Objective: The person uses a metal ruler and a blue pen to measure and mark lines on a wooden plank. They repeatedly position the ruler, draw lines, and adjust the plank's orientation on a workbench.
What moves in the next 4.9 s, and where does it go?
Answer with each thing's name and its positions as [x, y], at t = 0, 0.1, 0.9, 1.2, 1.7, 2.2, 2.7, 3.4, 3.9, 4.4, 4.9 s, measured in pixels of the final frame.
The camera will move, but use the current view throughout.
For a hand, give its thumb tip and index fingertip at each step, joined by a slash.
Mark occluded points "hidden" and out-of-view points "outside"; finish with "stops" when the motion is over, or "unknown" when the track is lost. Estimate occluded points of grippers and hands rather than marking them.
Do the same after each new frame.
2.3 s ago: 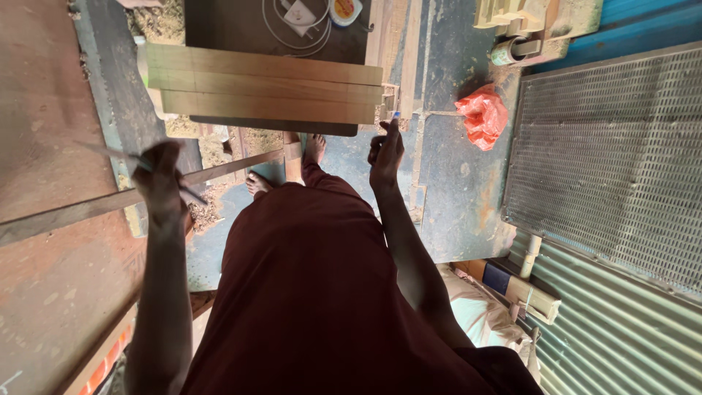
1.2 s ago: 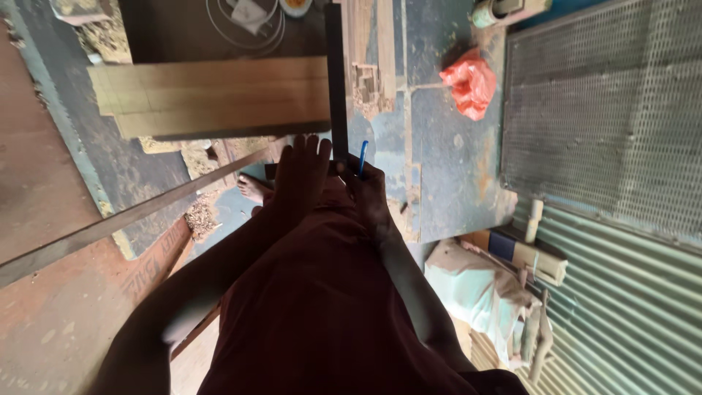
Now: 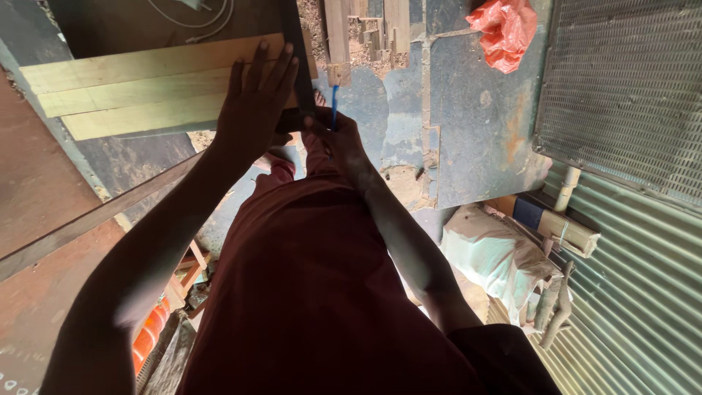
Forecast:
metal try square ruler: [297, 55] [296, 56] [298, 59] [298, 61] [300, 62] [299, 55] [301, 57] [298, 43] [297, 43] [298, 34] [289, 23]
blue pen: [335, 108] [336, 107] [333, 103] [329, 106] [328, 104] [327, 102] [367, 111] [328, 58] [324, 56] [328, 54] [335, 75]
left hand: [288, 138]/[294, 62] [287, 139]/[294, 61] [287, 132]/[293, 59] [288, 130]/[292, 60] [289, 127]/[297, 63] [307, 109]/[297, 61] [283, 104]/[295, 61] [292, 104]/[286, 81] [303, 109]/[299, 104] [307, 113]/[300, 108] [303, 108]/[297, 92]
right hand: [307, 122]/[306, 116] [307, 120]/[306, 117] [308, 112]/[303, 112] [306, 114]/[302, 114] [308, 112]/[302, 115] [308, 111]/[302, 118] [368, 92]/[348, 109] [311, 54]/[311, 38] [308, 52]/[306, 36] [313, 52]/[309, 37] [321, 70]/[314, 57]

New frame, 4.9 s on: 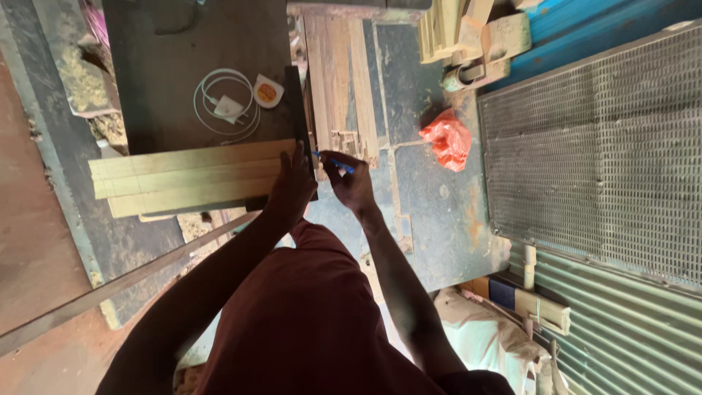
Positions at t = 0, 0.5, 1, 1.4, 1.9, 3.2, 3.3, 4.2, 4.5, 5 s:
metal try square ruler: [299, 132] [299, 128] [299, 130] [301, 132] [300, 131] [230, 195] [231, 193] [242, 197] [243, 197] [249, 197]
blue pen: [336, 163] [332, 173] [337, 177] [337, 189] [329, 197] [368, 175] [348, 167] [333, 153] [337, 157] [337, 172]
left hand: [306, 189]/[302, 178] [302, 186]/[300, 177] [300, 189]/[297, 180] [300, 187]/[297, 178] [299, 187]/[294, 178] [285, 268]/[283, 264] [282, 266]/[281, 263] [283, 270]/[281, 270] stops
right hand: [326, 160]/[320, 152] [322, 171]/[319, 160] [329, 176]/[327, 165] [328, 187]/[324, 177] [322, 197]/[315, 205] [352, 167]/[342, 172] [337, 165]/[335, 159] [321, 149]/[320, 142] [325, 151]/[325, 145] [324, 166]/[324, 160]

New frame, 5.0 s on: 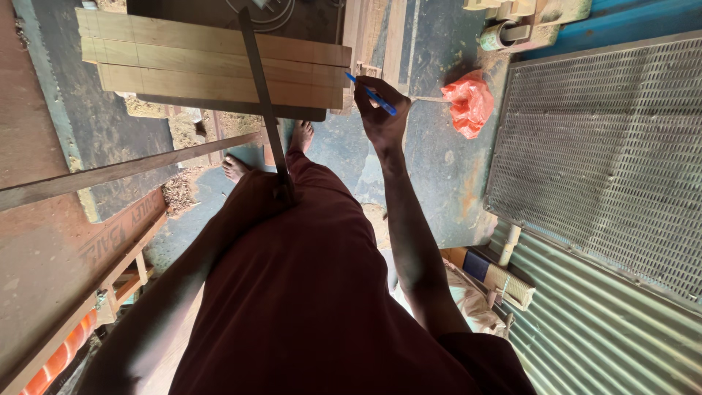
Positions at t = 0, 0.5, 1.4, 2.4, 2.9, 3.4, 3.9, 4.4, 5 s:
metal try square ruler: [265, 104] [268, 104] [188, 115] [199, 86] [197, 76] [117, 56] [122, 66] stops
blue pen: [372, 94] [374, 94] [261, 153] [253, 17] [243, 1] outside outside outside outside
left hand: [293, 192]/[286, 193] [294, 192]/[287, 193] [235, 197]/[236, 193] [206, 152]/[207, 150] [203, 144]/[208, 141] [116, 114]/[137, 114] [123, 114]/[144, 113] [114, 114]/[145, 113] [117, 114]/[148, 111]
right hand: [359, 84]/[360, 76] [361, 83]/[360, 76] [249, 163]/[250, 177] [216, 25]/[232, 36] [207, 14]/[216, 11] outside outside outside outside

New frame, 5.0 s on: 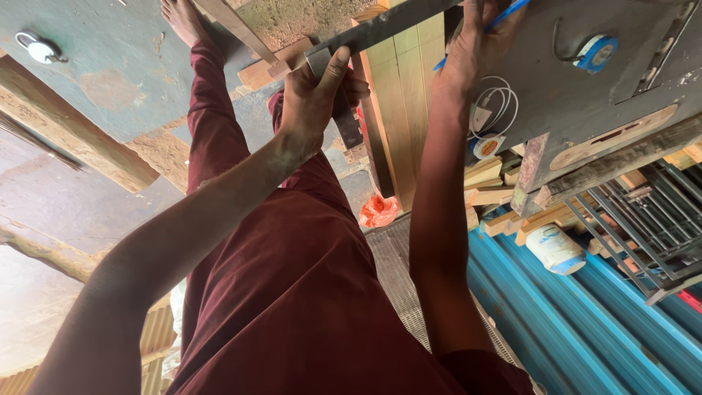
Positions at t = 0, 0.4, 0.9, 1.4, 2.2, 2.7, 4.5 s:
blue pen: [485, 29] [515, 39] [484, 13] [414, 10] hidden hidden [592, 27]
right hand: outside [534, 17]/[518, 5] [485, 4]/[464, 22] outside/[441, 14] outside/[450, 9] outside/[441, 11] outside/[538, 22]

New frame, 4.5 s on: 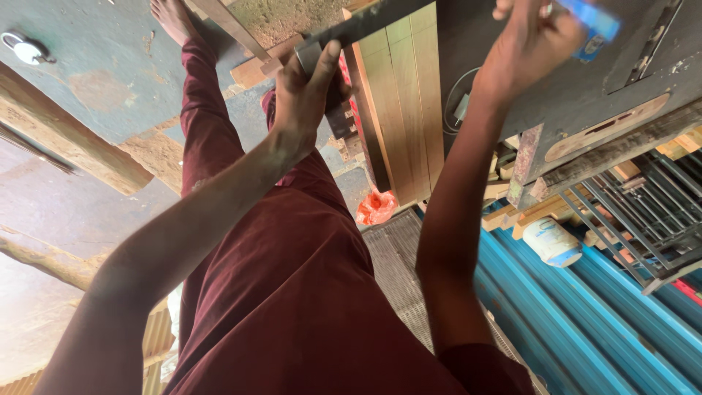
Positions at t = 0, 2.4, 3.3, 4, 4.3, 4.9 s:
metal try square ruler: [369, 21] [307, 208] [314, 203] [202, 244] [132, 135] [121, 81]
blue pen: [581, 13] hidden [436, 67] [424, 220] [406, 223] [407, 241]
light wooden plank: [383, 103] [383, 103] [383, 103] [383, 103] [383, 103] [385, 154]
left hand: [334, 50]/[335, 71] [244, 148]/[234, 182] [254, 143]/[246, 175] [272, 107]/[279, 174] [293, 25]/[333, 30] outside/[349, 26]

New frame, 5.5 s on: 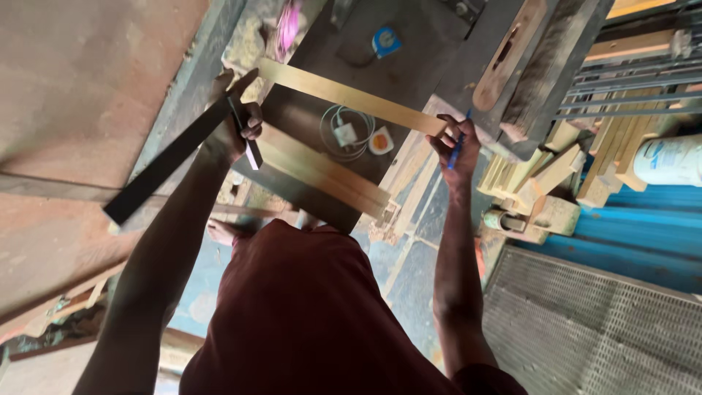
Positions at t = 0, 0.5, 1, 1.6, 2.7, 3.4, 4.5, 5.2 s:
metal try square ruler: [175, 156] [198, 104] [137, 174] [127, 196] [194, 216] [280, 243] [243, 230] [316, 267]
blue pen: [458, 143] [445, 149] [410, 205] [412, 210] [384, 231] [372, 234] [377, 195] [350, 343]
light wooden plank: [351, 99] [376, 92] [369, 95] [369, 95] [369, 95] hidden hidden hidden
light wooden plank: [305, 179] [305, 179] [305, 179] [305, 158] [283, 180] [277, 167] stops
light wooden plank: [313, 163] [313, 163] [313, 163] [313, 163] [313, 163] [313, 163] [270, 139] [262, 140]
left hand: [224, 74]/[259, 74] [274, 61]/[305, 78] [230, 133]/[268, 157] [231, 158]/[268, 169] [244, 156]/[247, 180] [279, 198]/[276, 227] [231, 272]/[237, 259] [268, 315]/[287, 295]
right hand: [426, 139]/[449, 127] [427, 141]/[446, 134] [388, 203]/[402, 204] [368, 206]/[401, 208] [360, 223]/[377, 224] [350, 232]/[363, 214] [359, 187]/[369, 191] [352, 308]/[330, 310]

